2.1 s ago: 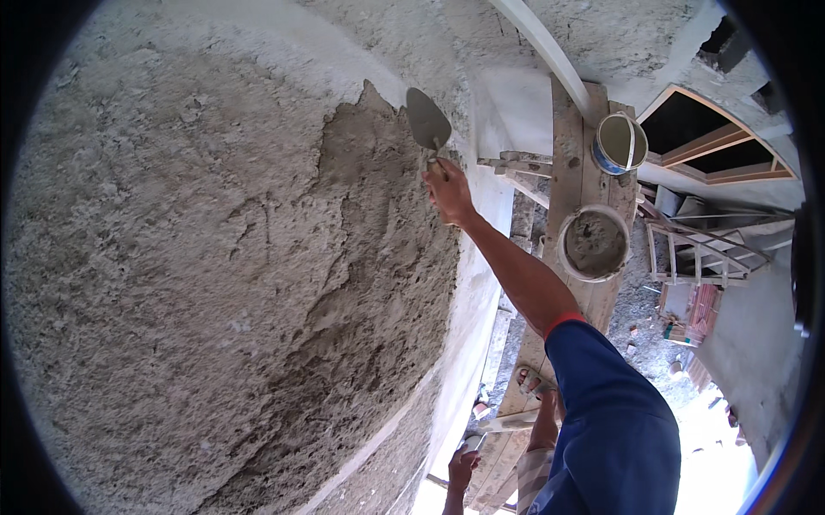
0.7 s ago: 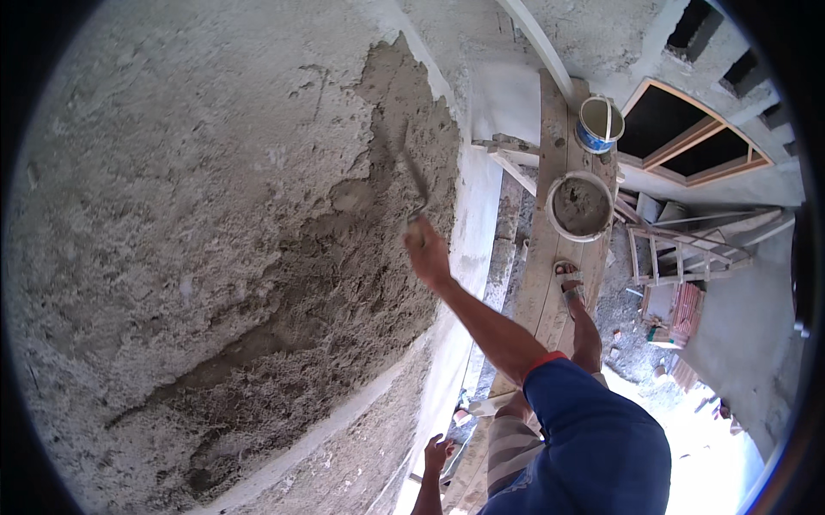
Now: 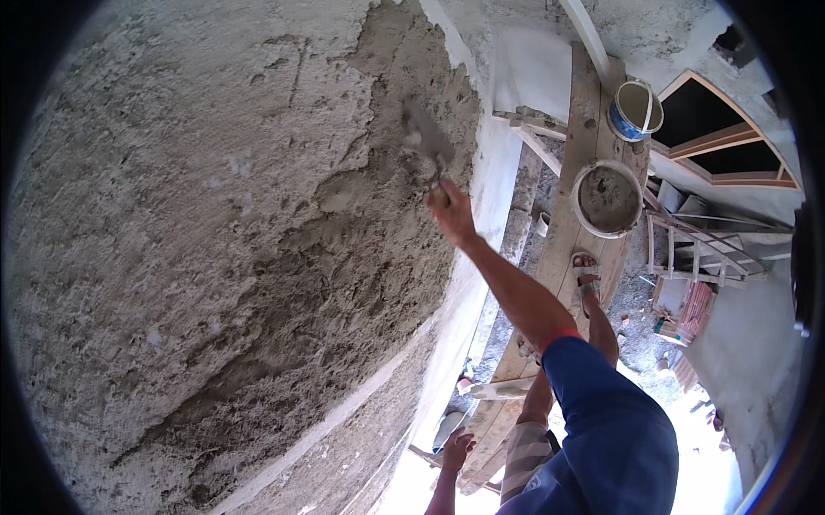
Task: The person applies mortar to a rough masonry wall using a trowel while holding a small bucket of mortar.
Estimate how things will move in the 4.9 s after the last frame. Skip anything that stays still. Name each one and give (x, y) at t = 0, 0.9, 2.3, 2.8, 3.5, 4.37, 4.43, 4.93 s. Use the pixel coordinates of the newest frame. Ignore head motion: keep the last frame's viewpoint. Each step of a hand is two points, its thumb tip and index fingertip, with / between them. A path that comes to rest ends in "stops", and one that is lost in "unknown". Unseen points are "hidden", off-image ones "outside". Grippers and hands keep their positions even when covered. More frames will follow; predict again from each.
steel trowel with wooden handle: (432, 148) (709, 284) (609, 217) (608, 221) (704, 152) (532, 201) (520, 188) (417, 158)
left hand: (466, 436)/(463, 427) (452, 426)/(448, 415) (491, 407)/(486, 402) (485, 397)/(479, 392) (191, 511)/(160, 501) outside outside outside
right hand: (425, 199)/(431, 187) (636, 283)/(647, 253) (610, 227)/(613, 230) (613, 241)/(613, 244) (658, 195)/(658, 180) (517, 259)/(523, 239) (509, 240)/(515, 220) (412, 216)/(417, 195)

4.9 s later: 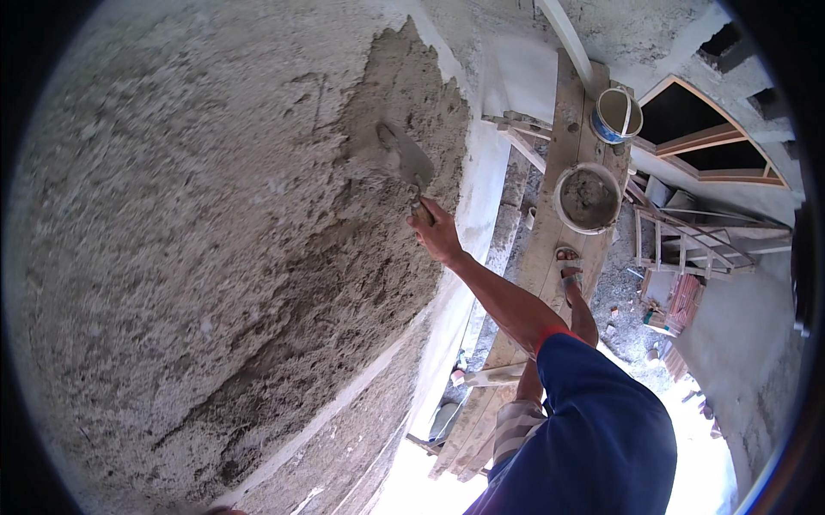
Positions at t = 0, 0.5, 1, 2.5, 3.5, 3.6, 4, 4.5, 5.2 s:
steel trowel with wooden handle: (412, 169) (441, 259) (427, 260) (593, 206) (657, 119) (610, 76) (368, 76) (426, 72) (580, 133)
right hand: (409, 219)/(413, 200) (451, 299)/(439, 283) (404, 278)/(424, 253) (589, 223)/(590, 227) (600, 137)/(617, 127) (542, 102)/(573, 93) (353, 155)/(356, 120) (413, 119)/(422, 104) (536, 191)/(544, 163)

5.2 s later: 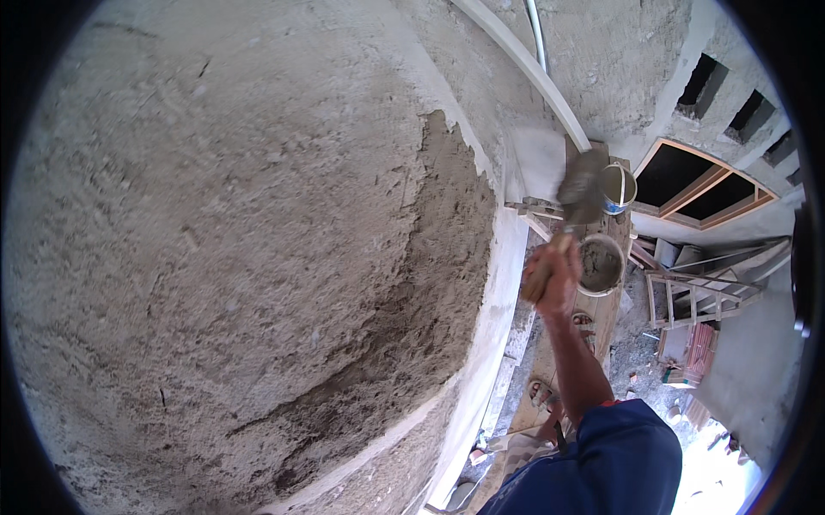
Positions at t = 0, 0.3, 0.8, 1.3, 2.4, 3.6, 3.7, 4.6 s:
steel trowel with wooden handle: (576, 209) (517, 196) (547, 310) (619, 268) (605, 281) (491, 274) (499, 270) (450, 328)
right hand: (550, 251)/(555, 232) (477, 226)/(493, 213) (544, 351)/(547, 345) (620, 280)/(623, 281) (599, 296)/(599, 295) (473, 311)/(477, 302) (479, 305)/(484, 296) (463, 361)/(448, 347)

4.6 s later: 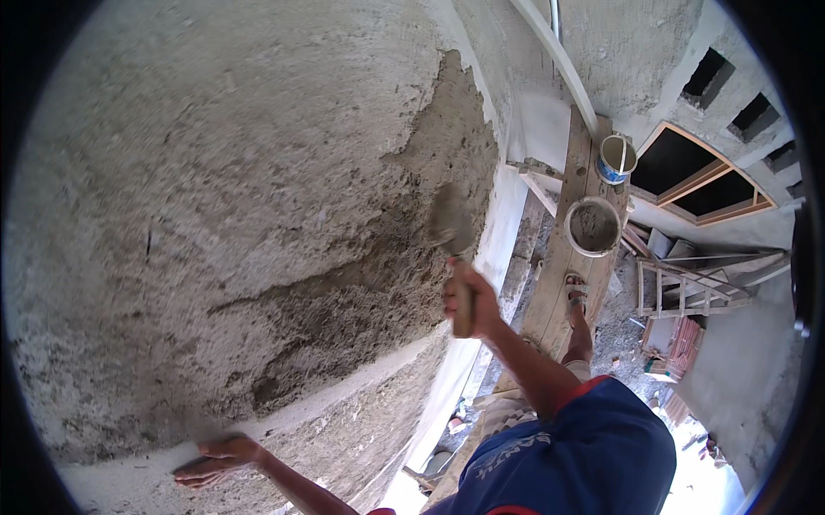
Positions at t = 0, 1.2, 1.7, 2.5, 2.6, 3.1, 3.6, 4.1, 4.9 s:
steel trowel with wooden handle: (454, 239) (624, 281) (615, 221) (595, 207) (597, 209) (592, 222) (608, 220) (589, 260) (538, 273)
white mortar bucket: (593, 227) (593, 227) (593, 227) (589, 226) (589, 225) (580, 224) (581, 225) (568, 224) (511, 276)
right hand: (466, 273)/(450, 262) (617, 306)/(622, 301) (621, 236)/(623, 234) (610, 215)/(606, 207) (613, 219)/(608, 212) (601, 229)/(600, 224) (621, 233)/(622, 227) (593, 260)/(594, 254) (575, 252)/(553, 232)

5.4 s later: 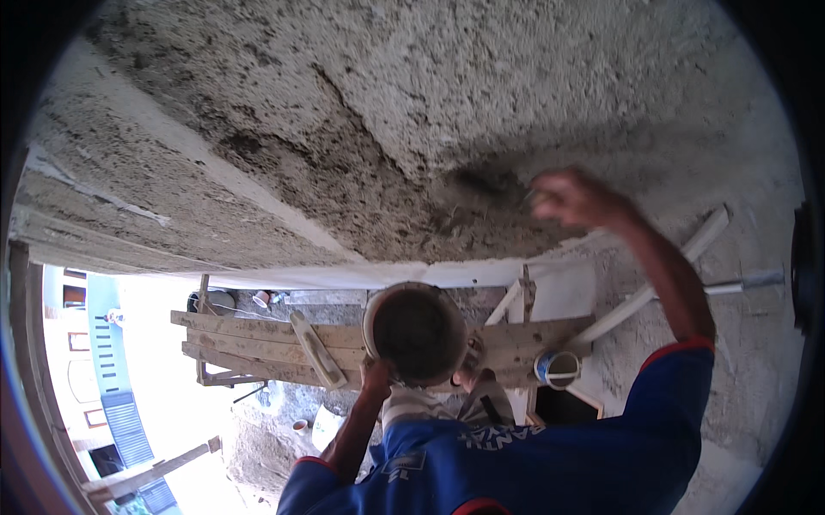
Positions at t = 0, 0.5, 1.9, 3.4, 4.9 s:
steel trowel with wooden handle: (500, 191) (506, 279) (448, 388) (548, 295) (555, 278)
white mortar bucket: (415, 335) (456, 319) (403, 352) (530, 308) (547, 316)
left hand: (390, 364)/(389, 359) (424, 354)/(422, 346) (398, 390)/(395, 383) (491, 343)/(485, 328) (512, 346)/(494, 321)
right hand: (535, 216)/(534, 204) (552, 284)/(538, 271) (534, 350)/(507, 322) (574, 305)/(566, 286) (579, 286)/(576, 278)

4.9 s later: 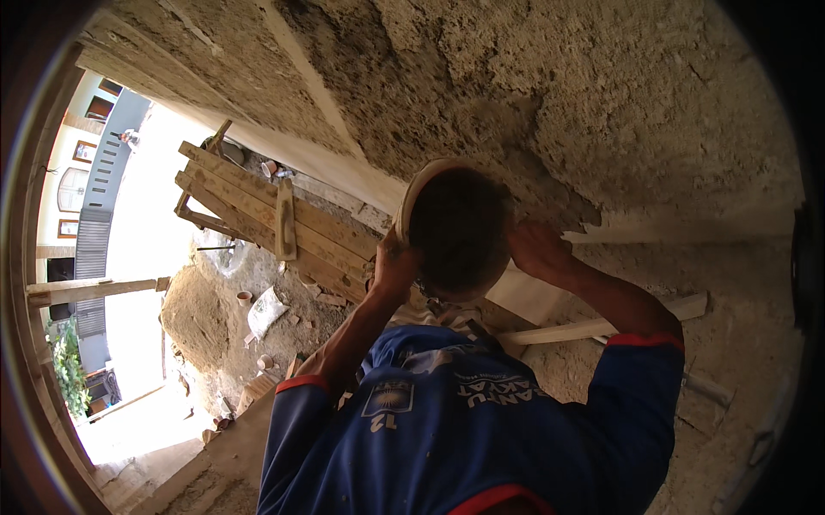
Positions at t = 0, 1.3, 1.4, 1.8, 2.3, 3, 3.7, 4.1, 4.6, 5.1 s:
steel trowel with wooden handle: (496, 227) (423, 185) (475, 77) (459, 191) (438, 214) (367, 197) outside (418, 183) (414, 239) (307, 187)
white mortar bucket: (455, 229) (390, 240) (390, 239) (405, 227) (401, 193) (364, 209) (347, 242) (366, 222) (371, 216) (332, 217)
left hand: (420, 252)/(418, 225) (364, 272)/(364, 268) (364, 279)/(363, 272) (371, 253)/(364, 228) (362, 222)/(360, 194) (329, 245)/(333, 238) (320, 278)/(319, 273) (334, 254)/(331, 237) (336, 245)/(333, 219) (304, 256)/(300, 242)
right hand: (514, 247)/(516, 239) (500, 182)/(493, 157) (527, 93)/(530, 80) (520, 201)/(507, 172) (455, 229)/(454, 223) (441, 212)/(429, 176) (516, 3)/outside (449, 183)/(437, 173) (425, 255)/(423, 232) (379, 199)/(370, 166)

